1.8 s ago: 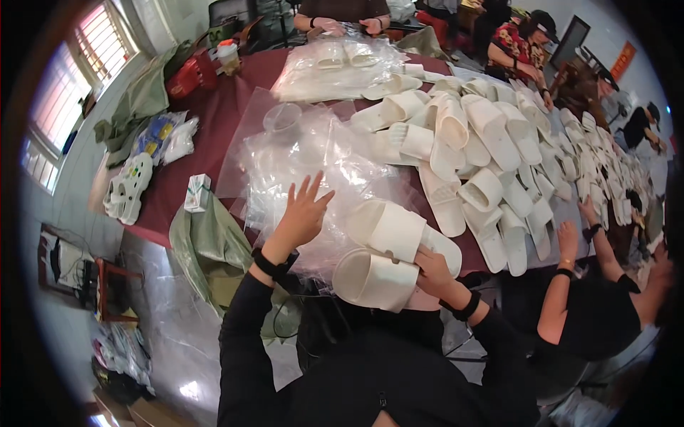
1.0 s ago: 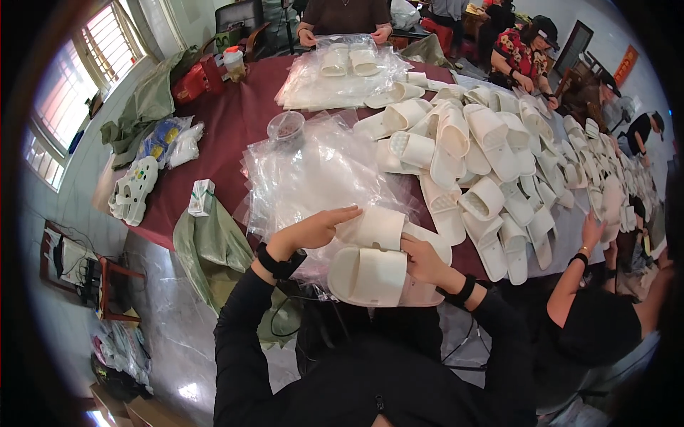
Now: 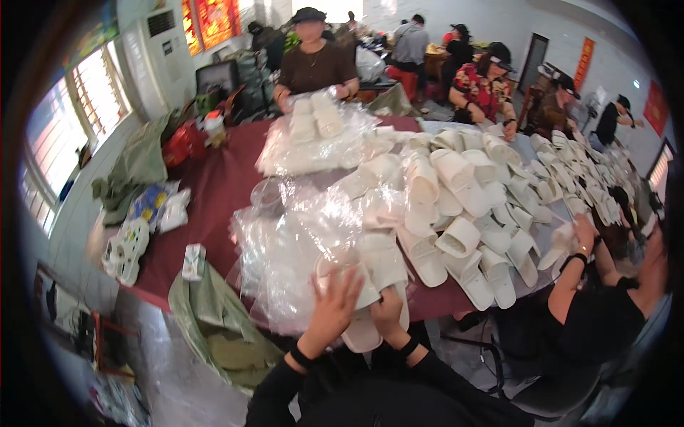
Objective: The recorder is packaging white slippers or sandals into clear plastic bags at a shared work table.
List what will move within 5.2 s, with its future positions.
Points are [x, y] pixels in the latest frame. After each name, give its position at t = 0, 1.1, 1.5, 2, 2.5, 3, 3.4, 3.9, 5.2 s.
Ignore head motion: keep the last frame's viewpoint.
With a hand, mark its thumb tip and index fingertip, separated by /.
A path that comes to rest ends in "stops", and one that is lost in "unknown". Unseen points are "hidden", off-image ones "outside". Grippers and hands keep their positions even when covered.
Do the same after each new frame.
pair of white slippers: [369, 286] [347, 292] [342, 288] [342, 287] [334, 276] [332, 244] [278, 278] [196, 366] hidden
clear plastic bag: [331, 246] [333, 250] [338, 251] [335, 258] [328, 249] [328, 236] [281, 264] [182, 361] hidden
left hand: [347, 303]/[354, 277] [310, 301]/[305, 290] [306, 296]/[302, 285] [296, 285]/[301, 285] [277, 273]/[269, 264] [259, 232]/[258, 240] [190, 239]/[196, 247] [120, 325]/[125, 328] [238, 354]/[228, 348]
right hand: [373, 296]/[374, 284] [355, 289]/[359, 286] [350, 295]/[354, 278] [373, 279]/[378, 269] [370, 262]/[377, 262] [400, 205]/[397, 212] [402, 233]/[395, 236] [333, 308]/[322, 288] [337, 310]/[326, 288]

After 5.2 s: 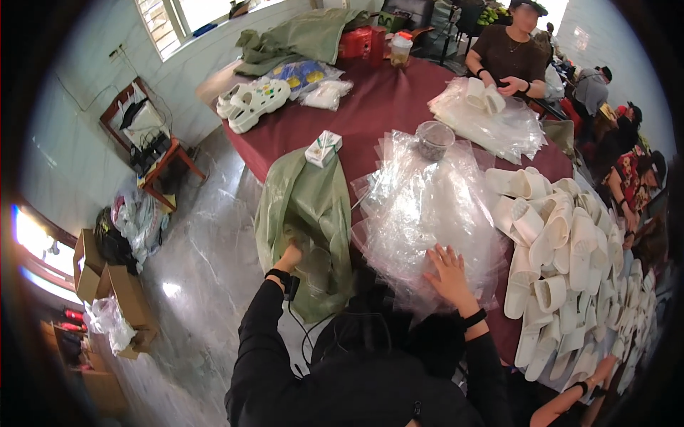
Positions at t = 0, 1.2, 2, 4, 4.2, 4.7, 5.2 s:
green woven sack: [307, 235] [283, 219] [306, 216] stops
left hand: [301, 248]/[296, 237] [221, 184]/[236, 185] [307, 213]/[296, 187] [394, 223]/[391, 207] [411, 224]/[421, 204] [418, 227]/[436, 194] [412, 227]/[418, 201]
right hand: [426, 276]/[431, 251] [424, 275]/[431, 247] [428, 212]/[433, 201] [439, 221]/[444, 209] [436, 215]/[444, 208] [532, 234]/[539, 236] [561, 234]/[571, 239]

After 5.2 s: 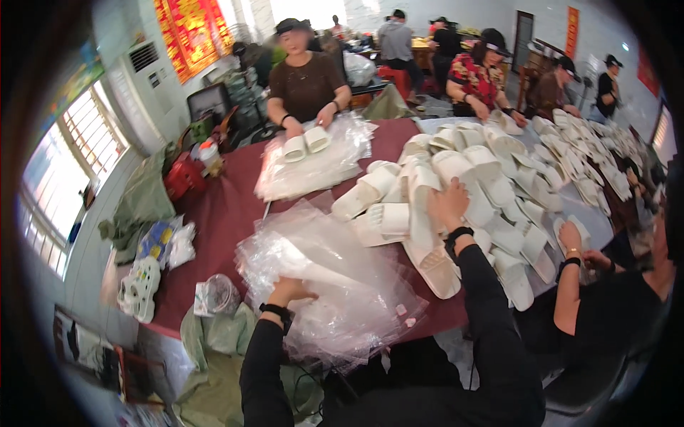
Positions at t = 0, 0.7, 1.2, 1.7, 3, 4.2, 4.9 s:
pair of white slippers: [425, 203] [363, 211] [357, 212] [363, 219] [376, 288] [367, 281] [378, 267]
left hand: [316, 299]/[305, 275] [322, 295]/[308, 256] [329, 294]/[319, 255] [329, 294]/[324, 264] [333, 288]/[322, 261] [342, 334]/[318, 309] [356, 325]/[331, 298]
right hand: [437, 191]/[450, 185] [390, 195]/[405, 182] [356, 209]/[386, 184] [368, 207]/[384, 186] [382, 249]/[370, 238] [364, 292]/[364, 288] [387, 272]/[381, 266]

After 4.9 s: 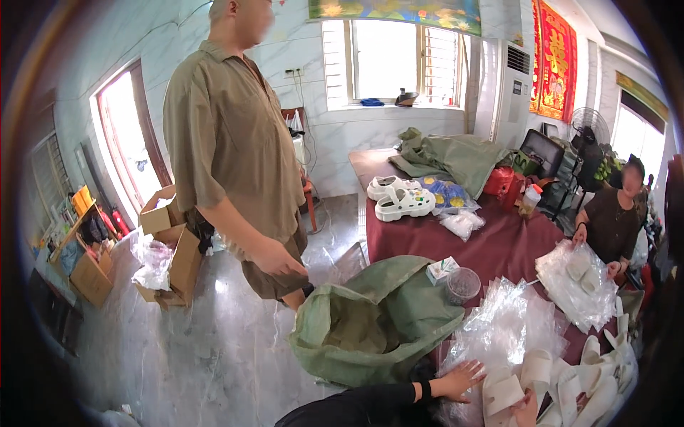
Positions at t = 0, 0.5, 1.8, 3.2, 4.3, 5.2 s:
pair of white slippers: [518, 393] [512, 390] outside [488, 416] [491, 412] [491, 408]
left hand: [465, 402]/[485, 372] [464, 399]/[481, 370] [487, 374]/[486, 373] [493, 386]/[491, 381] [498, 386]/[500, 383] [505, 399]/[518, 393]
right hand: [516, 402]/[518, 395] [516, 383]/[521, 377] outside [496, 415]/[506, 408] [495, 410]/[508, 407] [493, 408]/[505, 401]

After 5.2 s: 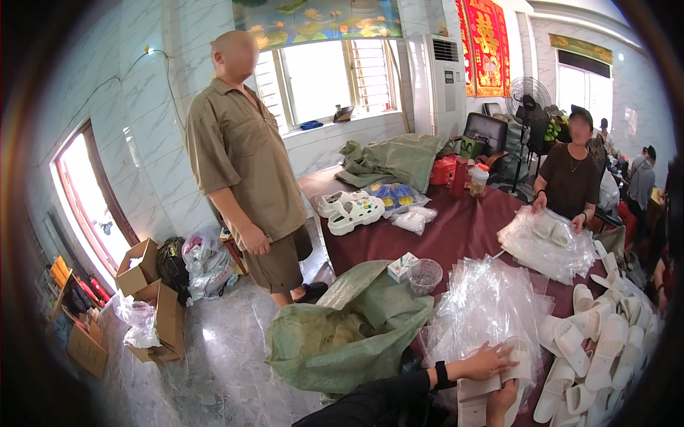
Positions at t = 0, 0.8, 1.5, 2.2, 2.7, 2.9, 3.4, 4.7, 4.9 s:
pair of white slippers: [495, 382] [500, 379] [496, 379] [500, 375] [495, 378] [498, 374] [502, 375] [500, 368] [505, 366]
clear plastic bag: [495, 328] [505, 331] [497, 342] [511, 344] [510, 357] [512, 357] [513, 359] [503, 354] [506, 352]
left hand: [504, 370]/[517, 361] [503, 377]/[518, 361] [490, 345]/[473, 328] [478, 356]/[481, 356] [470, 371]/[465, 339] [470, 371]/[467, 342] [472, 364]/[465, 341] [479, 355]/[482, 354] [480, 358]/[483, 357]
right hand: [497, 381]/[508, 371] [506, 380]/[515, 372] [505, 386]/[513, 379] [501, 376]/[517, 369] [481, 376]/[500, 365] [476, 375]/[487, 365] [479, 373]/[475, 368] [468, 410]/[485, 385] [472, 397]/[488, 379]

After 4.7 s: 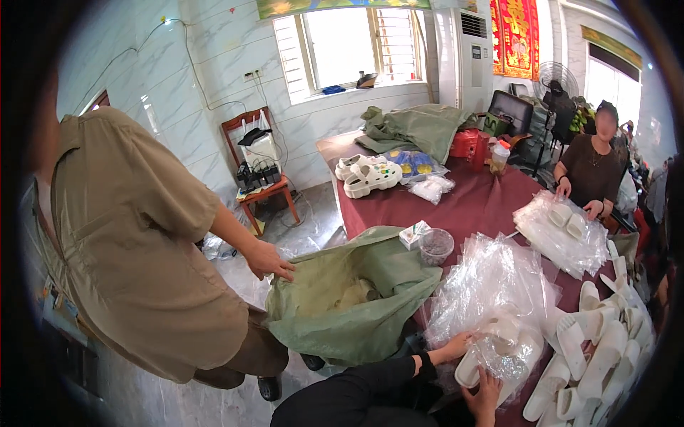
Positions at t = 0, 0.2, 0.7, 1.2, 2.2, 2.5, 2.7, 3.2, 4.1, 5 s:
pair of white slippers: [500, 354] [505, 352] [506, 346] [507, 348] [501, 341] [500, 339] [502, 336] [509, 328] [512, 321] [516, 316]
clear plastic bag: [504, 339] [509, 338] [508, 335] [508, 340] [507, 337] [506, 336] [506, 334] [507, 331] [507, 327] [511, 323]
left hand: [482, 336]/[485, 337] [482, 340]/[485, 340] [480, 335]/[487, 337] [482, 340]/[489, 338] [461, 337]/[466, 332] [467, 335]/[472, 334] [464, 334]/[468, 331] [468, 344]/[474, 330] [467, 346]/[472, 340] [469, 343]/[474, 335]
right hand: [462, 393]/[483, 370] [468, 380]/[487, 363] [473, 400]/[497, 374] [471, 400]/[499, 376] [464, 387]/[493, 372] [468, 390]/[495, 373] [475, 385]/[501, 369] [487, 374]/[509, 367] [494, 375]/[499, 372] [483, 351]/[494, 346]

